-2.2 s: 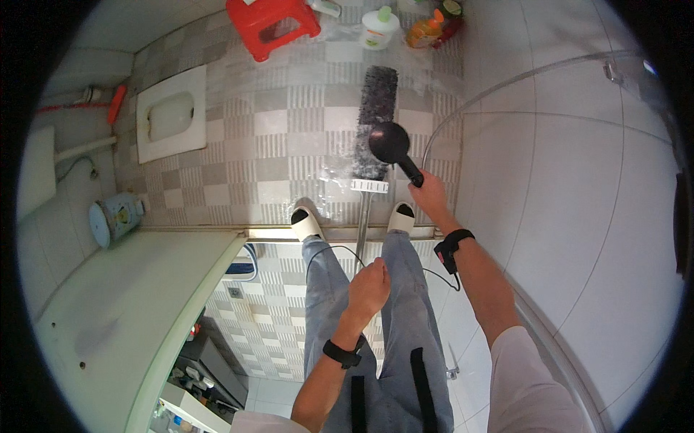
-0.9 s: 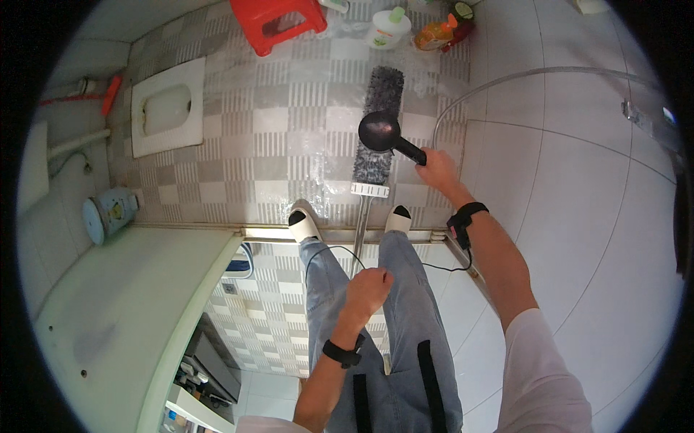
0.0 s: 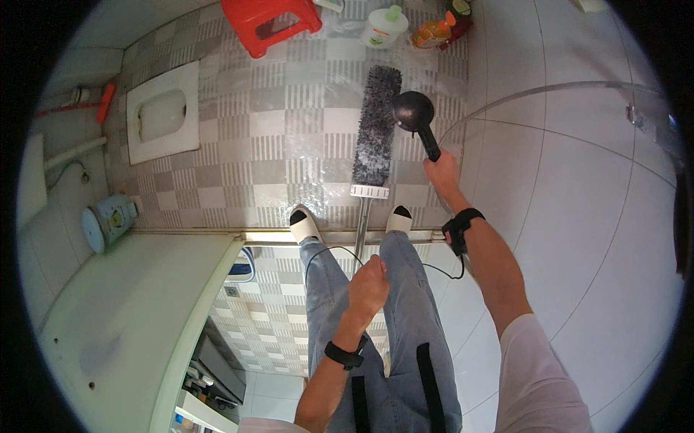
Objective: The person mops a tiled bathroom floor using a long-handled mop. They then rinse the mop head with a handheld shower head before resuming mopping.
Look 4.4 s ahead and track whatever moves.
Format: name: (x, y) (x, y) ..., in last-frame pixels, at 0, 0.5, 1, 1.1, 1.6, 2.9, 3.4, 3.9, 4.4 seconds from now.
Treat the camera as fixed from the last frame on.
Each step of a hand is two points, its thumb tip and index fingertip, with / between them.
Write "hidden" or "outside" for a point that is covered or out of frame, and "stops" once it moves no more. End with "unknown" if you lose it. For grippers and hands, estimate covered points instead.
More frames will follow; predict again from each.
black handheld shower head: (416, 117) (434, 122) (458, 146) (456, 150) (456, 182) (454, 168) (453, 165) (442, 119) (467, 90)
left hand: (384, 264)/(379, 267) (385, 270)/(379, 269) (391, 275)/(382, 282) (393, 273)/(383, 282) (394, 268)/(383, 280) (393, 259)/(382, 272) (392, 259)/(381, 273) (396, 262)/(384, 277) (396, 268)/(383, 281)
right hand: (429, 160)/(433, 161) (428, 166)/(431, 172) (433, 174)/(434, 180) (432, 177)/(433, 183) (430, 189)/(433, 193) (424, 172)/(426, 176) (427, 170)/(428, 174) (420, 155)/(424, 156) (442, 129)/(445, 135)

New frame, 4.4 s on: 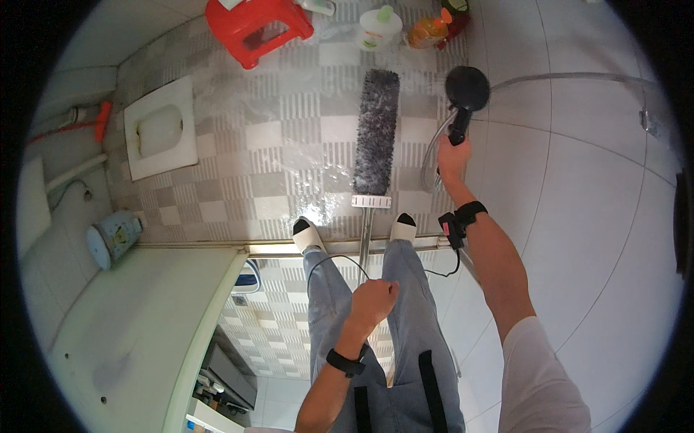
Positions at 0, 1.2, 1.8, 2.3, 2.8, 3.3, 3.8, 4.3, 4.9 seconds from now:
black handheld shower head: (466, 94) (479, 114) (472, 121) (462, 123) (455, 123) (462, 117) (478, 125) (465, 130) (461, 128)
left hand: (397, 284)/(385, 297) (395, 288)/(384, 299) (392, 282)/(383, 292) (385, 294)/(387, 284) (389, 290)/(383, 283) (390, 296)/(384, 300) (398, 293)/(385, 305) (397, 295)/(384, 305) (393, 297)/(382, 305)
right hand: (441, 137)/(445, 143) (451, 154)/(455, 161) (453, 161)/(455, 166) (437, 164)/(441, 168) (434, 164)/(438, 168) (439, 158)/(442, 163) (447, 160)/(450, 164) (444, 172)/(448, 177) (439, 169)/(442, 174)

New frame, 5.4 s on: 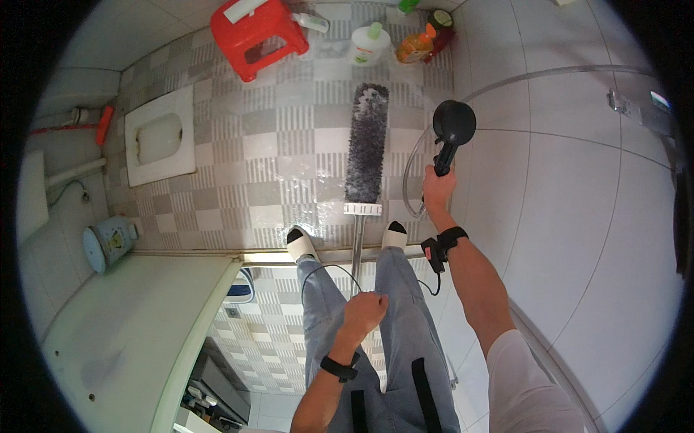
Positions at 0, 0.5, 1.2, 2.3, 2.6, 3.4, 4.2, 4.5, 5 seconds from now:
black handheld shower head: (453, 129) (448, 126) (446, 125) (436, 126) (439, 126) (415, 165) (407, 159) (398, 167) (370, 174)
right hand: (429, 166)/(432, 174) (425, 163)/(429, 169) (427, 163)/(430, 167) (420, 166)/(424, 169) (420, 164)/(424, 168) (406, 206)/(412, 209) (404, 200)/(410, 202) (402, 207)/(408, 204) (394, 207)/(397, 199)

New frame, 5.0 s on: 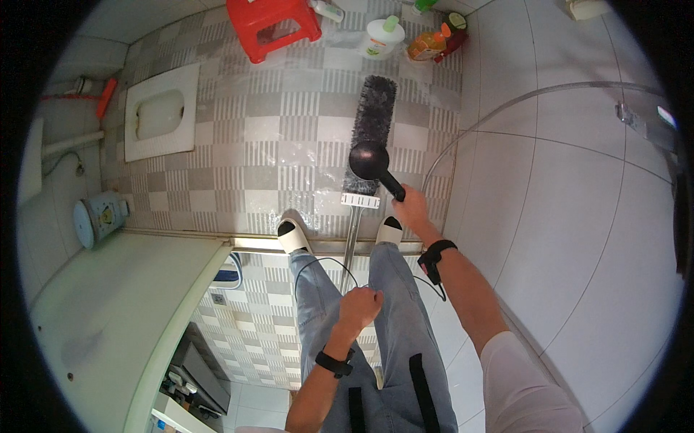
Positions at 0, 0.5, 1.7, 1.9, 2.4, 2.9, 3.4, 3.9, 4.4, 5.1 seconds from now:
black handheld shower head: (373, 165) (364, 158) (351, 162) (360, 155) (370, 137) (370, 133) (378, 124) (423, 96) (444, 92) (429, 97)
right hand: (395, 200)/(399, 192) (401, 187)/(399, 178) (397, 188)/(395, 180) (400, 184)/(400, 174) (404, 172)/(405, 166) (409, 163)/(409, 156) (412, 157)/(414, 152) (426, 140)/(431, 144) (427, 133)/(431, 137) (427, 142)/(432, 146)

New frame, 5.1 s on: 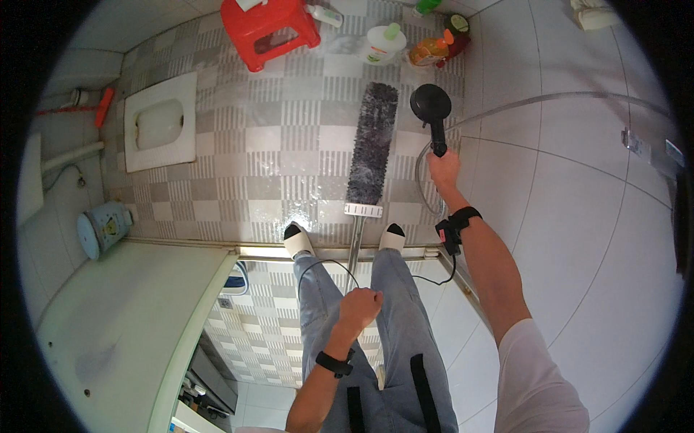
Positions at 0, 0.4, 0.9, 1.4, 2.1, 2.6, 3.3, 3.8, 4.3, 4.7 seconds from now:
black handheld shower head: (432, 110) (434, 124) (420, 143) (421, 145) (418, 139) (419, 145) (394, 146) (399, 137) (455, 118) (438, 112)
right hand: (429, 156)/(434, 160) (423, 168)/(427, 172) (420, 184)/(422, 190) (417, 187)/(420, 192) (424, 183)/(427, 186) (420, 188)/(424, 192) (414, 187)/(419, 185) (420, 178)/(424, 171) (432, 158)/(435, 166) (430, 158)/(434, 163)

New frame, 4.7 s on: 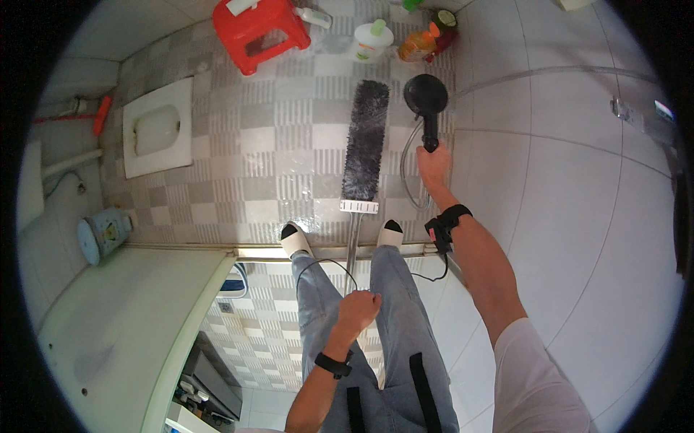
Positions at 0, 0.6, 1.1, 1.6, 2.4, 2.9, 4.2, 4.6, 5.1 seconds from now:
black handheld shower head: (426, 102) (456, 118) (452, 123) (439, 118) (439, 113) (461, 113) (421, 145) (518, 190) hidden
long-handled flat mop: (361, 186) (362, 186) (364, 185) (363, 185) (363, 185) (363, 187) (386, 153) (386, 153) (373, 188)
chrome shower faucet lever: hidden hidden hidden hidden hidden hidden (660, 126) (654, 147) (654, 147)
left hand: (380, 295)/(371, 305) (377, 290)/(372, 292) (377, 289)/(371, 284) (389, 284)/(379, 297) (379, 294)/(370, 296) (382, 291)/(372, 303) (635, 153)/(656, 108) (604, 235)/(621, 195) (343, 392)/(347, 380)
right hand: (420, 148)/(425, 153) (435, 157)/(438, 162) (431, 162)/(434, 167) (431, 162)/(436, 165) (429, 157)/(432, 163) (436, 151)/(440, 157) (419, 200)/(424, 197) (504, 237)/(519, 234) unknown

